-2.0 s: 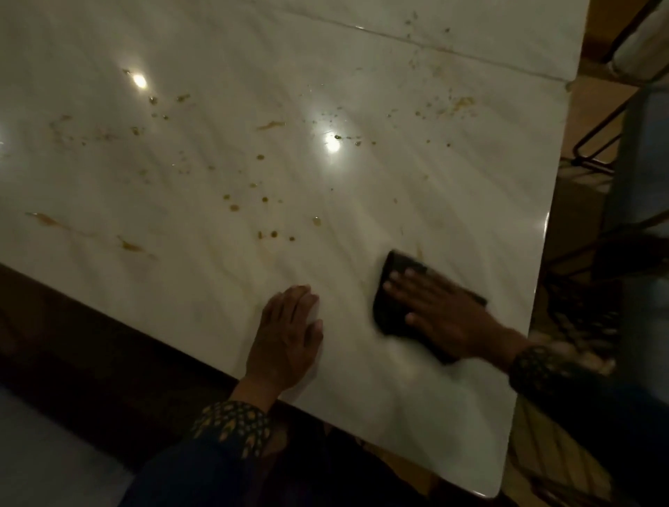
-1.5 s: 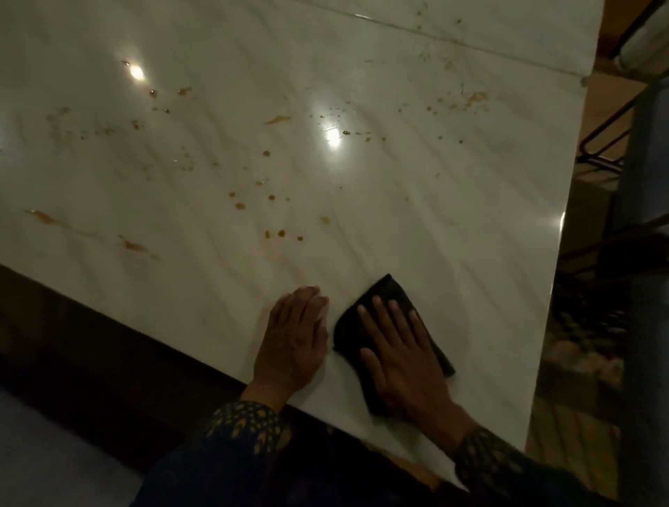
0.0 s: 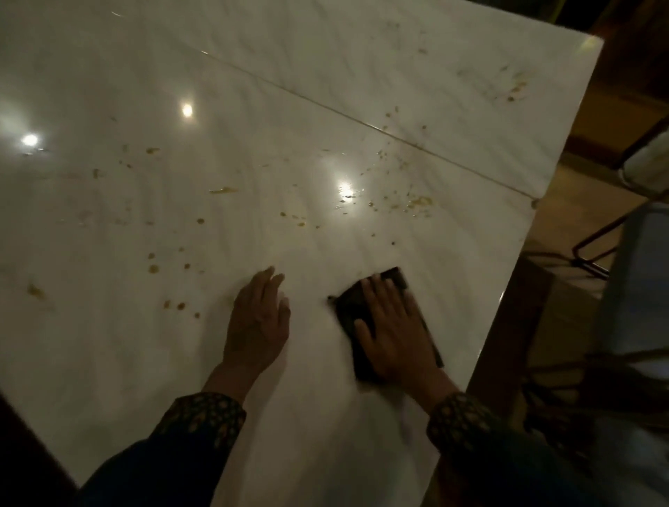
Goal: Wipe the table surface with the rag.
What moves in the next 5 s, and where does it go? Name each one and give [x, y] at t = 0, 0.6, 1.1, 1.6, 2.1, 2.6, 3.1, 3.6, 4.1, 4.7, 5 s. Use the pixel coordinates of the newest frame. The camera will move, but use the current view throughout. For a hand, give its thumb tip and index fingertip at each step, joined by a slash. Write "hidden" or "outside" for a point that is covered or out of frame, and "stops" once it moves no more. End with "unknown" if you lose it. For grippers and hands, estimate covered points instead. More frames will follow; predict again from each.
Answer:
black folded rag: [385, 326] [349, 297] [375, 294] [444, 229] [414, 190] [399, 168] [442, 192] [414, 299] [327, 325] [190, 376] [259, 313]
left hand: [283, 300]/[279, 280] [284, 295]/[286, 275] [281, 298]/[285, 275] [332, 273]/[324, 247] [334, 269]/[331, 245] [332, 269]/[331, 244] [331, 268]/[329, 245] [305, 344]/[304, 314] [281, 402]/[286, 365] [71, 344]/[86, 317] [68, 344]/[84, 317]
right hand: [360, 318]/[369, 280] [322, 301]/[323, 263] [349, 288]/[367, 255] [424, 219]/[442, 198] [393, 183]/[412, 164] [382, 164]/[390, 142] [420, 185]/[430, 163] [384, 299]/[391, 265] [295, 324]/[310, 283] [159, 382]/[172, 333] [232, 298]/[272, 273]

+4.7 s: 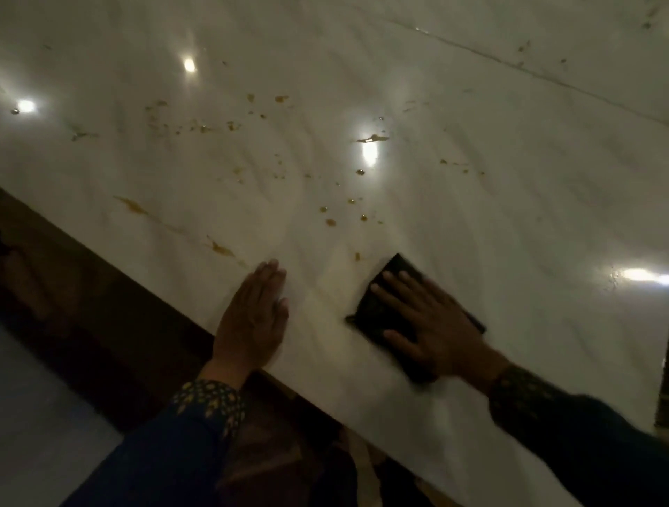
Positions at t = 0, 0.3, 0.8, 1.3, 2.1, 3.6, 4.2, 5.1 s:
black folded rag: [416, 319] [455, 259] [456, 206] [378, 260] [513, 236] [376, 163] [369, 195] [401, 223]
left hand: [284, 296]/[280, 270] [281, 296]/[280, 271] [284, 260]/[282, 266] [285, 262]/[281, 251] [283, 262]/[281, 250] [286, 201]/[283, 195] [284, 204]/[284, 194] [273, 191]/[276, 185]
right hand: [386, 327]/[380, 281] [427, 245]/[458, 219] [429, 199]/[443, 173] [348, 269]/[349, 230] [489, 224]/[510, 200] [352, 169]/[354, 140] [344, 200]/[347, 167] [375, 211]/[399, 187]

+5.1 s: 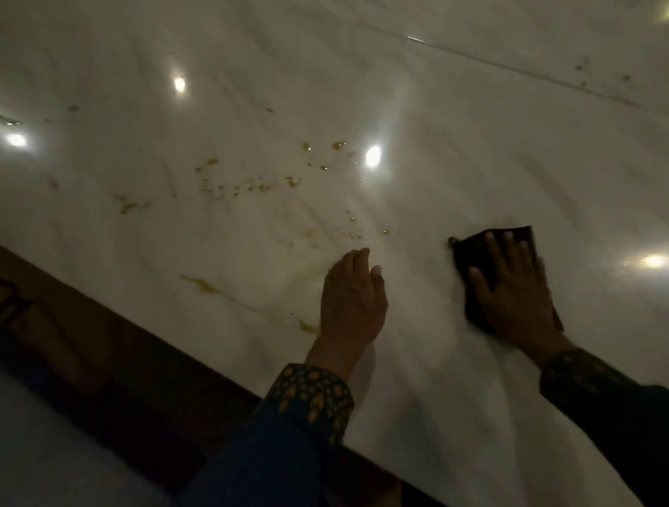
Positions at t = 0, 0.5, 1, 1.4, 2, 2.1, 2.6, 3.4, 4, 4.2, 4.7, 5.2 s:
black folded rag: [505, 282] [417, 318] [328, 336] [368, 327] [334, 266] [288, 297] [302, 293] [379, 271] [347, 234] [240, 283] [224, 267] [317, 251]
left hand: [374, 266]/[365, 253] [156, 266]/[157, 248] [167, 268]/[177, 246] [166, 266]/[177, 245] [170, 266]/[178, 247] [169, 267]/[178, 246] [165, 266]/[173, 244] [161, 265]/[174, 245] [158, 264]/[174, 244] [159, 264]/[175, 245] [112, 272]/[109, 245] [114, 270]/[111, 242]
right hand: [475, 271]/[493, 240] [388, 307]/[412, 273] [301, 328]/[326, 291] [338, 307]/[378, 282] [305, 250]/[347, 233] [265, 284]/[301, 258] [277, 276]/[318, 257] [353, 256]/[391, 238] [317, 218]/[352, 198] [207, 283]/[229, 246] [188, 269]/[212, 233] [287, 242]/[315, 214]

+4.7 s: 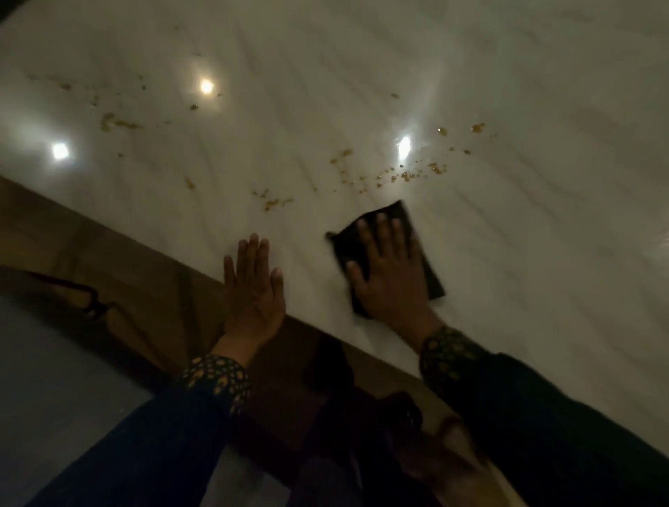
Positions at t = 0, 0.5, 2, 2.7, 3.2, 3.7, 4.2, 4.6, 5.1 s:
black folded rag: [386, 259] [484, 238] [500, 156] [511, 153] [438, 213] [450, 97] [433, 157] [362, 225] [279, 223]
left hand: [274, 268]/[260, 241] [275, 267]/[261, 239] [405, 221]/[410, 199] [404, 220]/[409, 198] [363, 245]/[363, 224] [340, 253]/[346, 225] [338, 253]/[345, 226] [286, 246]/[296, 233] [118, 167]/[110, 151]
right hand: [352, 262]/[366, 225] [451, 230]/[472, 199] [470, 154]/[480, 122] [484, 155]/[481, 127] [408, 217]/[405, 184] [425, 94]/[436, 70] [413, 165]/[407, 138] [336, 231]/[337, 198] [254, 221]/[271, 190]

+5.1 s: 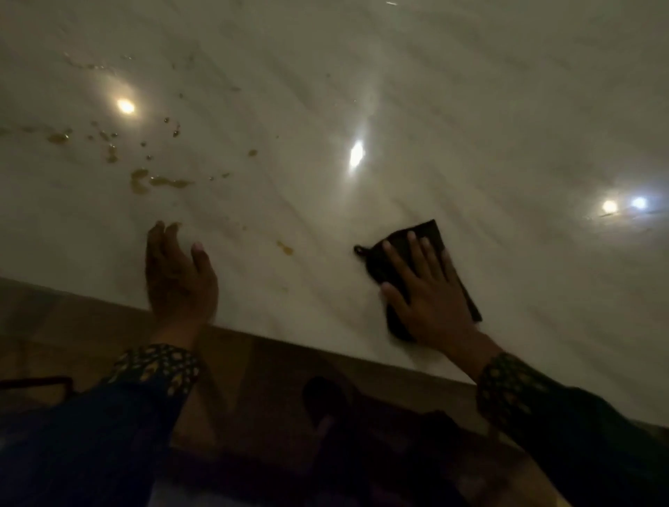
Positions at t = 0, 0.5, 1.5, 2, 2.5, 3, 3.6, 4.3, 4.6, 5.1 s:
black folded rag: [420, 280] [359, 278] [326, 248] [342, 127] [319, 152] [297, 155] [259, 132] [172, 206] [217, 189] [153, 184]
left hand: [197, 243]/[177, 223] [194, 243]/[189, 238] [192, 250]/[191, 238] [191, 248]/[189, 239] [190, 246]/[190, 238] [50, 199]/[50, 193] [42, 194]/[41, 188] [42, 200]/[41, 188] [45, 200]/[45, 189] outside
right hand: [389, 282]/[395, 243] [324, 282]/[332, 242] [297, 263]/[292, 225] [314, 129]/[319, 102] [299, 156]/[298, 130] [277, 161]/[277, 130] [235, 128]/[256, 107] [144, 218]/[153, 178] [192, 196]/[204, 161] [129, 193]/[149, 163]

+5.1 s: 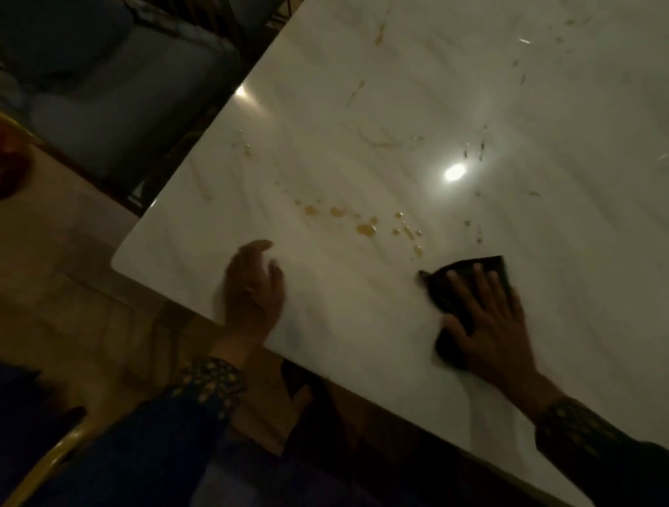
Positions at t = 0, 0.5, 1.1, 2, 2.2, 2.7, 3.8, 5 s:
black folded rag: [476, 312] [396, 277] [330, 245] [269, 129] [241, 152] [239, 172] [237, 203] [429, 160]
left hand: [273, 261]/[268, 246] [196, 222]/[186, 200] [191, 208]/[187, 201] [173, 201]/[171, 181] [164, 196]/[170, 180] [169, 180]/[181, 166] [269, 96]/[290, 75] [333, 58]/[334, 48]
right hand: [449, 316]/[458, 278] [374, 283]/[383, 247] [312, 252]/[312, 218] [248, 128]/[265, 107] [219, 154]/[236, 128] [219, 165]/[242, 144] [234, 184]/[270, 192] [418, 153]/[446, 146]

